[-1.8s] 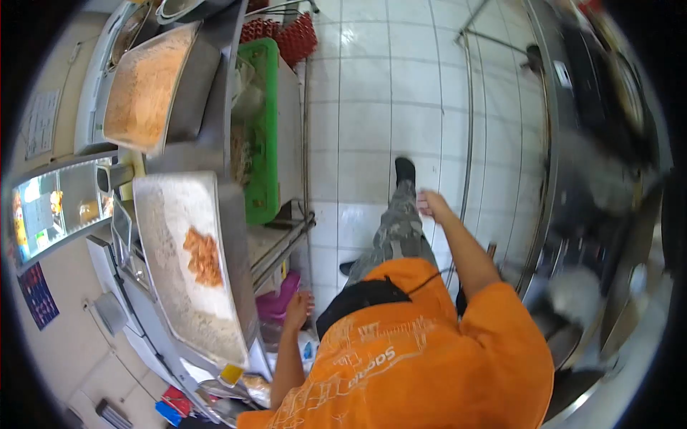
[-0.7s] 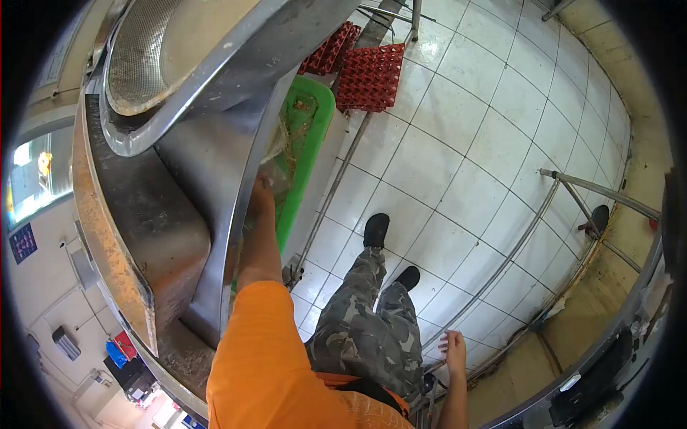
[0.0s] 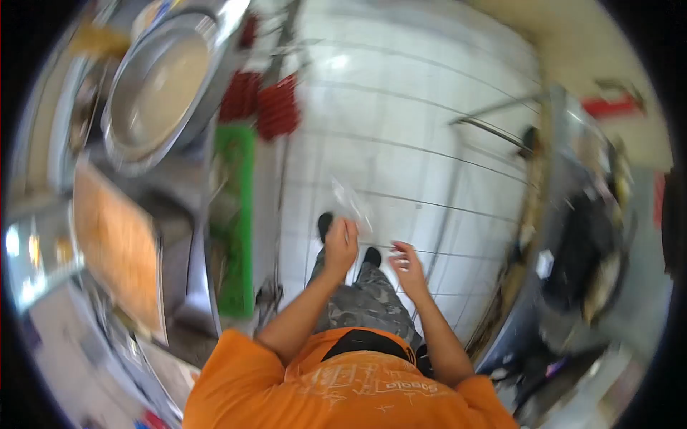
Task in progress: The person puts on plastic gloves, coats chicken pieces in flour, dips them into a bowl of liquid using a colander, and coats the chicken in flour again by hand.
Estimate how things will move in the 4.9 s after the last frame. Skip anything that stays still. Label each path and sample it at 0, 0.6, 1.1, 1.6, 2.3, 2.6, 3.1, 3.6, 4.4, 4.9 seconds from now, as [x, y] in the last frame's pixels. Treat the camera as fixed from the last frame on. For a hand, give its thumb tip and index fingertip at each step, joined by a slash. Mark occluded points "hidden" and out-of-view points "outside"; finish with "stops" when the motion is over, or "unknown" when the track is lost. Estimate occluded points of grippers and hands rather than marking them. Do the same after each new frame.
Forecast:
clear plastic glove: [351, 206] [471, 345] [507, 395] [484, 412] [482, 424] outside outside outside outside outside
left hand: [352, 224]/[349, 227] [468, 338]/[470, 337] [503, 394]/[509, 389] [488, 399]/[484, 398] [494, 421]/[493, 417] outside outside outside outside outside
right hand: [390, 260]/[394, 245] [471, 356]/[467, 348] [503, 406]/[501, 398] [479, 428]/[478, 426] outside outside outside outside outside outside

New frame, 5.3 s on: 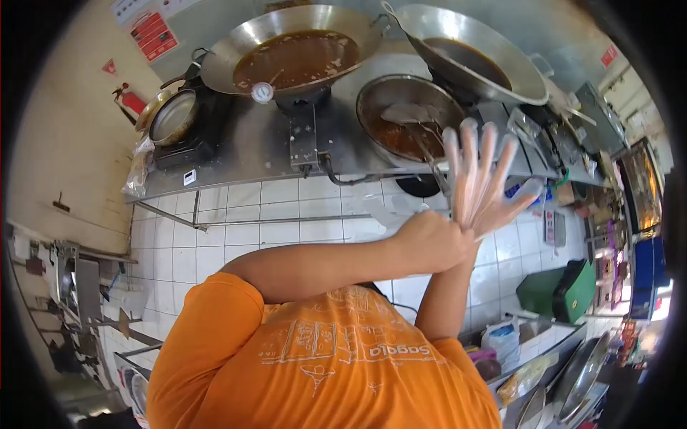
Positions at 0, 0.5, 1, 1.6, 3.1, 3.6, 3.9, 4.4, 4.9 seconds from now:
wire mesh skimmer: [412, 114] [412, 114] [414, 116] [426, 111] [306, 58] [261, 74] [277, 64] [357, 19] [290, 70]
dial probe thermometer: [262, 93] [262, 93] [262, 93] [262, 93] [251, 78] [253, 79] [254, 79] [253, 79] [248, 81]
clear plastic glove: [391, 212] [319, 200] [286, 274] [216, 186] hidden hidden hidden hidden hidden
left hand: [456, 252]/[452, 242] [298, 205]/[292, 187] [290, 258]/[287, 265] [229, 173]/[218, 187] [251, 86]/[249, 84] stops
right hand: [540, 196]/[520, 141] [398, 200]/[387, 197] [447, 176]/[452, 148] [486, 156]/[487, 154] [326, 64]/[325, 62] [289, 76]/[288, 75] [308, 61]/[308, 64] [364, 32]/[363, 31] [288, 62]/[292, 66]

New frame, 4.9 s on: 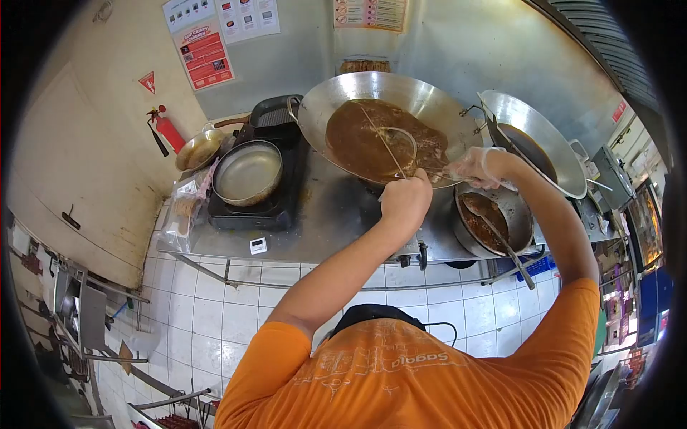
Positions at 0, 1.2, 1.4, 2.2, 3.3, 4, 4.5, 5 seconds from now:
wire mesh skimmer: [393, 150] [449, 86] [431, 106] [369, 147] [526, 169] [505, 237] stops
clear plastic glove: hidden hidden hidden hidden [372, 291] [520, 365] outside outside
left hand: [417, 189]/[415, 185] [426, 195]/[424, 187] [427, 194]/[424, 188] [424, 195]/[423, 193] [387, 289]/[387, 273] [522, 362]/[530, 352] [556, 416]/[559, 411] outside
right hand: [460, 174]/[452, 173] [497, 117]/[494, 117] [481, 127]/[474, 124] [465, 178]/[453, 172] [550, 262]/[548, 260] [528, 369]/[531, 352] outside outside

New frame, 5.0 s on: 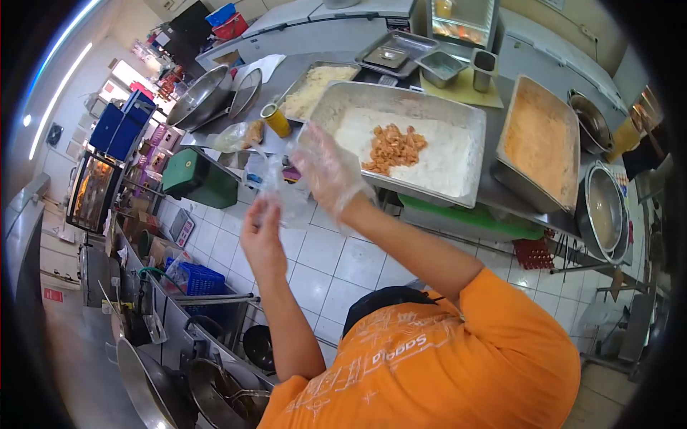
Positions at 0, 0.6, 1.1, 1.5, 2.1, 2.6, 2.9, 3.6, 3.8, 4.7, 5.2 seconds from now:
clear plastic glove: [283, 193] [399, 82] [454, 182] [390, 134] [429, 146] [398, 153] [351, 75] [331, 73] [326, 83] [346, 108] [335, 77]
left hand: [270, 207]/[265, 198] [382, 62]/[374, 45] [436, 204]/[432, 199] [368, 153]/[369, 151] [412, 151]/[397, 147] [399, 151]/[404, 147] [338, 93]/[360, 90] [314, 74]/[346, 74] [311, 74]/[339, 75] [327, 90]/[354, 102] [322, 58]/[348, 58]
right hand: [294, 159]/[312, 126] [488, 194]/[482, 186] [439, 203]/[443, 202] [418, 155]/[418, 154] [451, 139]/[454, 140] [375, 111]/[375, 102] [352, 96]/[359, 89] [324, 100]/[329, 102] [304, 114]/[310, 115] [315, 116]/[319, 121] [315, 102]/[319, 105]

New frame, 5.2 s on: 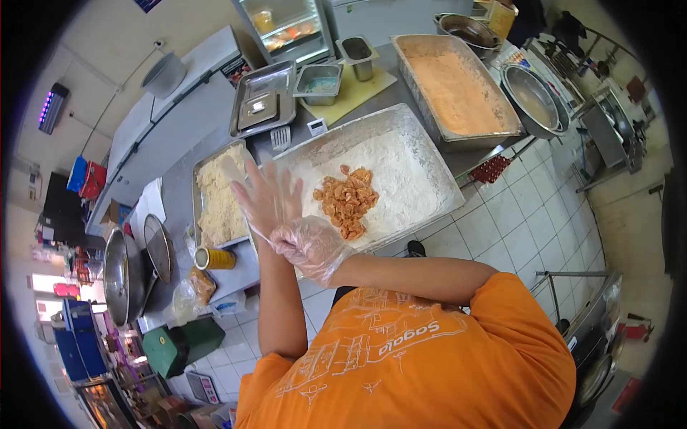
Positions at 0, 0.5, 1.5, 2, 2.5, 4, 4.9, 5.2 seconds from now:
raw chicken pieces: [347, 201] [340, 204] [341, 212] [343, 216] [326, 205] [348, 226] [366, 197] [371, 207]
left hand: [233, 182]/[254, 155] [297, 188]/[290, 186] [312, 189]/[341, 189] [316, 220]/[315, 209] [306, 196]/[316, 198] [313, 211]/[311, 210] [351, 235]/[340, 189] [355, 231]/[357, 192]
right hand: [278, 246]/[280, 243] [341, 187]/[346, 185] [323, 184]/[328, 186] [347, 192]/[355, 188] [327, 199]/[325, 190] [347, 200]/[348, 186] [365, 186]/[371, 160] [389, 215]/[364, 178]

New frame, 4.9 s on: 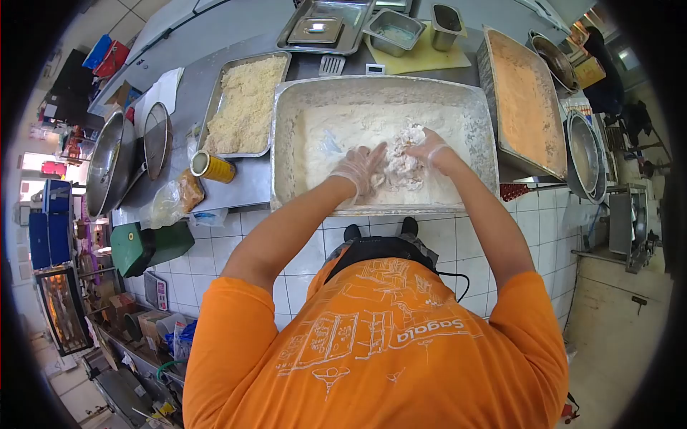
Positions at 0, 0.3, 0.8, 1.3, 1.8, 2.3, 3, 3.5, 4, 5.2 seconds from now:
raw chicken pieces: [403, 163] [406, 174] [395, 167] [449, 154] [468, 150] [470, 155] [625, 137] [612, 163] [611, 167] [593, 157]
left hand: [372, 195]/[380, 143] [377, 192]/[395, 154] [375, 182]/[365, 166] [393, 188]/[390, 161] [428, 190]/[429, 171] [394, 149]/[393, 146] [386, 140]/[384, 135] [551, 108]/[546, 108] [597, 152]/[593, 151] [412, 194]/[395, 172]
right hand: [405, 152]/[420, 129] [418, 191]/[410, 144] [402, 165]/[390, 152] [436, 136]/[424, 118] [463, 139]/[458, 134] [452, 144]/[449, 145] [604, 122]/[586, 104] [599, 156]/[596, 149] [603, 157]/[600, 151] [450, 182]/[437, 168]

